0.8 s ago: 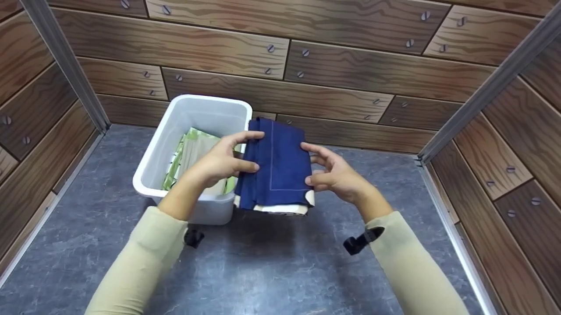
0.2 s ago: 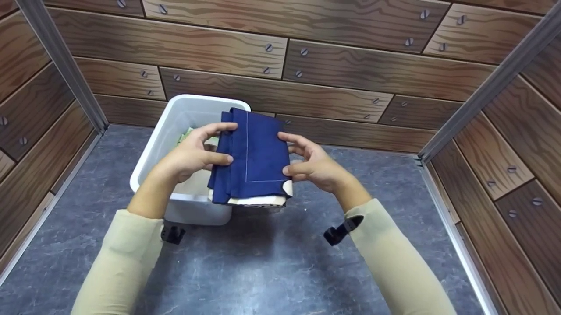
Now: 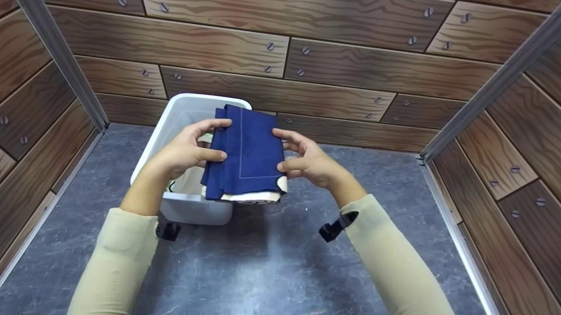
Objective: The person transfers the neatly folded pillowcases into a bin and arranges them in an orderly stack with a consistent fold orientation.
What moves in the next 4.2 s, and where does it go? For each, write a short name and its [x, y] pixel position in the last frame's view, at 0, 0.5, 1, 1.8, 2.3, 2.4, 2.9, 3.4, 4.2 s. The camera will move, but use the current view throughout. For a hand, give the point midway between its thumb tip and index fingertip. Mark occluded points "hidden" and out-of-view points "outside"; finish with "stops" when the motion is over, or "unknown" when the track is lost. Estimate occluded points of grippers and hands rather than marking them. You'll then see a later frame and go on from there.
stack of folded pillowcases, navy blue on top: [245, 154] [229, 151] [224, 152] [210, 147] [204, 146] stops
left hand: [238, 145] [224, 143] [223, 144] [212, 138] [203, 137] [204, 137] [203, 135] [203, 133] [199, 132]
right hand: [284, 154] [268, 152] [261, 151] [246, 146] stops

